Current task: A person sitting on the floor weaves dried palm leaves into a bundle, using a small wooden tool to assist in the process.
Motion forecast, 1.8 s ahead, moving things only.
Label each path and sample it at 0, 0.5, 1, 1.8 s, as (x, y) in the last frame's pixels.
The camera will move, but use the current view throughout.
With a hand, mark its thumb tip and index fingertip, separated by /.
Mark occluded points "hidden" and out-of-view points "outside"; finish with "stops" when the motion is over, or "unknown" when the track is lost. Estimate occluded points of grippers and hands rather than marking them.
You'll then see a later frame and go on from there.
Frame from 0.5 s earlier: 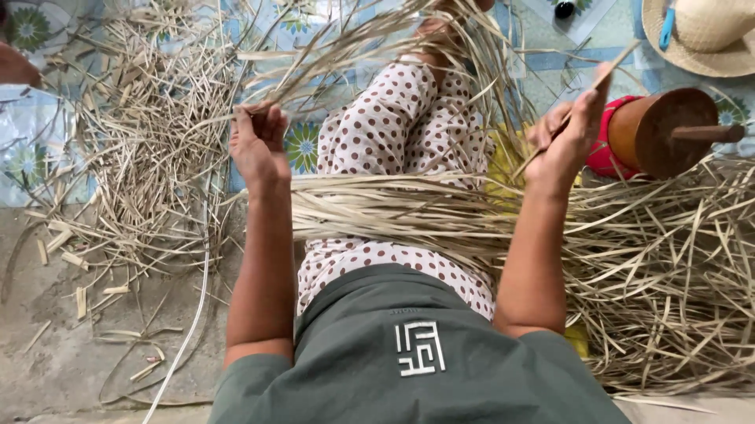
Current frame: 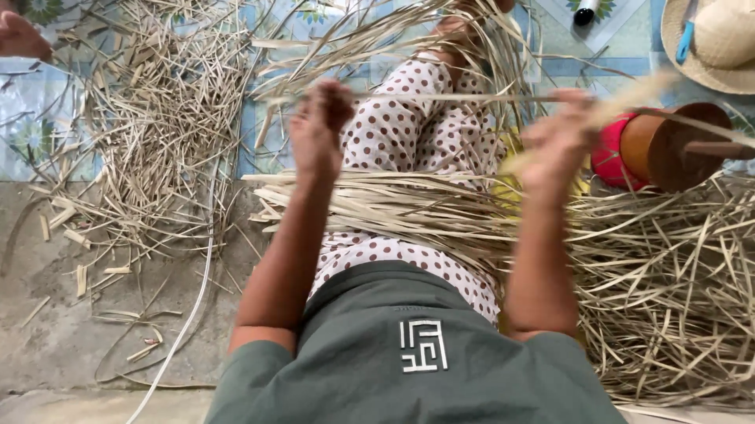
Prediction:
dried palm leaf strip: (436, 98) (349, 87) (424, 150) (402, 118)
small wooden-handled tool: (527, 152) (496, 153) (471, 154) (439, 154)
left hand: (319, 82)/(334, 88) (392, 106)/(401, 109) (382, 124)/(392, 127) (368, 130)/(354, 131)
right hand: (593, 100)/(574, 91) outside (461, 173)/(456, 179) (445, 164)/(449, 173)

